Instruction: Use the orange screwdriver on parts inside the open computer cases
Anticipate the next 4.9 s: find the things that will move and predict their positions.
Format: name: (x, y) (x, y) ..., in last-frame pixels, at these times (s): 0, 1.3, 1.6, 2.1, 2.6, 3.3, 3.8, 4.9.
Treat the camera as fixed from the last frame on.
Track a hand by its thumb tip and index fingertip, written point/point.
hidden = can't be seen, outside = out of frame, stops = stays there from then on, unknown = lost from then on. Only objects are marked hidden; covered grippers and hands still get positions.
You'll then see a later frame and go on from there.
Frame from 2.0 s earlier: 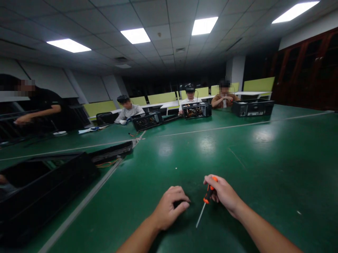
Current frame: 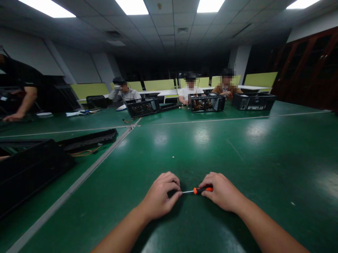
left hand: (180, 193)/(182, 196) (182, 193)/(183, 194) (180, 190)/(182, 193) (180, 190)/(182, 192) (181, 193)/(183, 195) (182, 184)/(179, 192) (182, 185)/(179, 191) (183, 188)/(179, 190)
right hand: (203, 194)/(198, 191) (200, 188)/(195, 185) (201, 191)/(196, 189) (202, 192)/(196, 187) (203, 191)/(195, 185) (203, 193)/(194, 187) stops

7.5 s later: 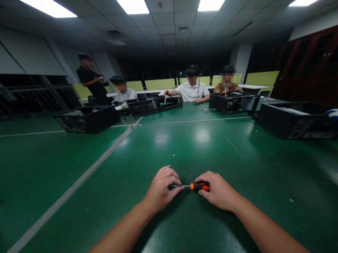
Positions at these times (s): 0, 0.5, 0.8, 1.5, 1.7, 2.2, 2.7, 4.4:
right hand: (201, 192)/(194, 185) (201, 192)/(194, 185) (201, 193)/(194, 184) (201, 193)/(194, 185) (201, 193)/(194, 185) (201, 193)/(194, 185) (201, 195)/(194, 185) outside/(191, 226)

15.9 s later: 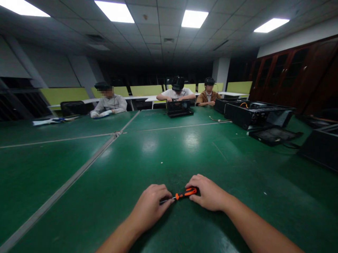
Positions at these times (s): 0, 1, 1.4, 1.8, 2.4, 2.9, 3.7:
left hand: (173, 200)/(173, 202) (173, 198)/(172, 200) (173, 197)/(171, 202) (173, 195)/(170, 202) (171, 201)/(171, 202) (174, 197)/(167, 206) (174, 201)/(167, 206)

